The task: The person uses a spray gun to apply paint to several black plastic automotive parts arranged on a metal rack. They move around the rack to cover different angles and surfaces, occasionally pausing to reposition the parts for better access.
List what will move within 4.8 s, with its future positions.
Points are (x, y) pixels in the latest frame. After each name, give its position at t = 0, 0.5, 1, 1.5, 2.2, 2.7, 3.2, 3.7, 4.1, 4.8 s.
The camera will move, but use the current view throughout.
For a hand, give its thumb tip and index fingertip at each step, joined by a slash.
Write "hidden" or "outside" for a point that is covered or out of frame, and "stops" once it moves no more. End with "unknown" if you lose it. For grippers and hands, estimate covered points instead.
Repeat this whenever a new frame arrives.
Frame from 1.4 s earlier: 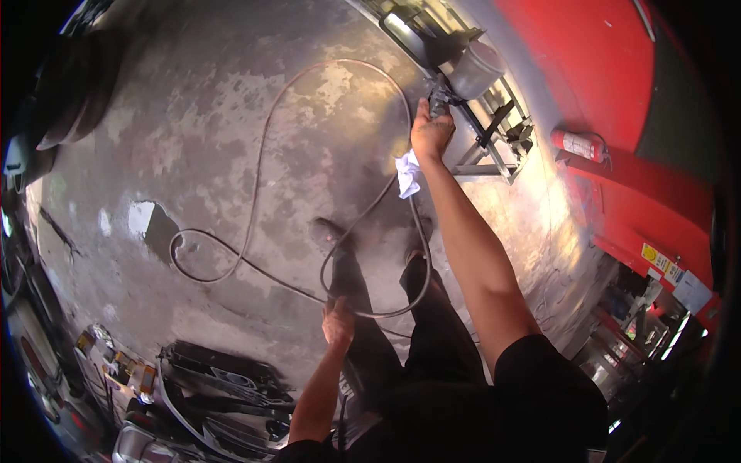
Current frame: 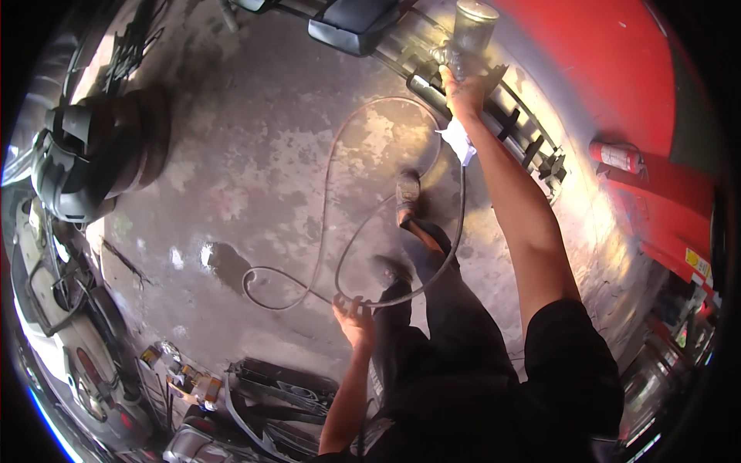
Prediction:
metal spray gun with paint cup: (467, 49) (414, 58) (458, 23) (454, 75) (399, 91) (286, 37) (326, 66) (277, 17) (242, 26) outside
long air hose: (399, 300) (437, 270) (439, 229) (351, 295) (254, 290) (241, 261) (250, 274) (235, 252) (204, 235) (137, 179)
left hand: (368, 303)/(361, 298) (383, 280)/(378, 275) (386, 265)/(381, 257) (301, 279)/(300, 272) (249, 271)/(251, 264) (250, 270)/(251, 265) (251, 268)/(253, 262) (240, 261)/(240, 252) (207, 239)/(208, 233) (156, 205)/(159, 198)
right hand: (440, 66)/(447, 73) (411, 84)/(409, 80) (454, 31)/(456, 34) (421, 91)/(431, 78) (362, 98)/(365, 98) (269, 57)/(283, 60) (302, 85)/(312, 86) (257, 47)/(271, 48) (226, 53)/(240, 52) (177, 14)/(186, 14)

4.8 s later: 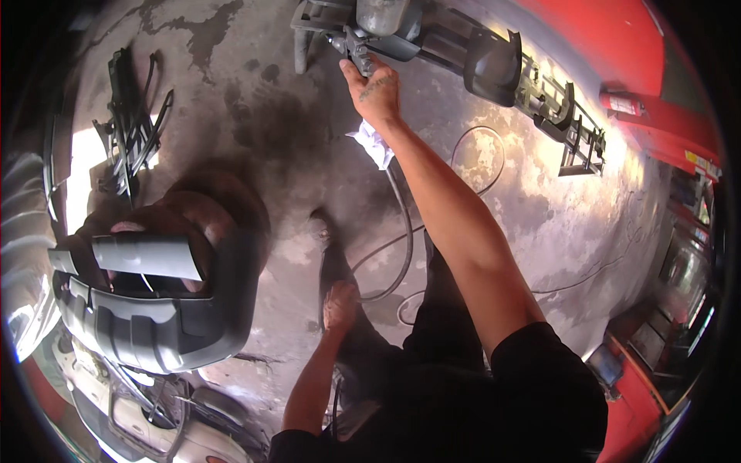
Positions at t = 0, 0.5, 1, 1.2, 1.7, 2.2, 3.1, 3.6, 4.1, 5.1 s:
metal spray gun with paint cup: (366, 35) (463, 115) (372, 72) (461, 121) (504, 144) (466, 79) (527, 130) (533, 172) (529, 142) (577, 174)
long air hose: (388, 291) (359, 321) (345, 294) (359, 314) (362, 308) (354, 279) (383, 283) (388, 288) (394, 282) (452, 294)
left hand: (354, 297)/(353, 290) (332, 297)/(332, 290) (329, 292)/(328, 288) (330, 291)/(330, 286) (328, 291)/(328, 284) (324, 286)/(324, 279) (333, 285)/(331, 277) (334, 285)/(333, 280) (338, 286)/(336, 277) (390, 299)/(389, 292)
right hand: (349, 65)/(356, 64) (425, 123)/(433, 126) (350, 98)/(362, 95) (429, 136)/(423, 129) (464, 144)/(470, 148) (438, 92)/(447, 94) (499, 139)/(496, 142) (504, 168)/(507, 170) (503, 147)/(503, 153) (557, 175)/(561, 178)

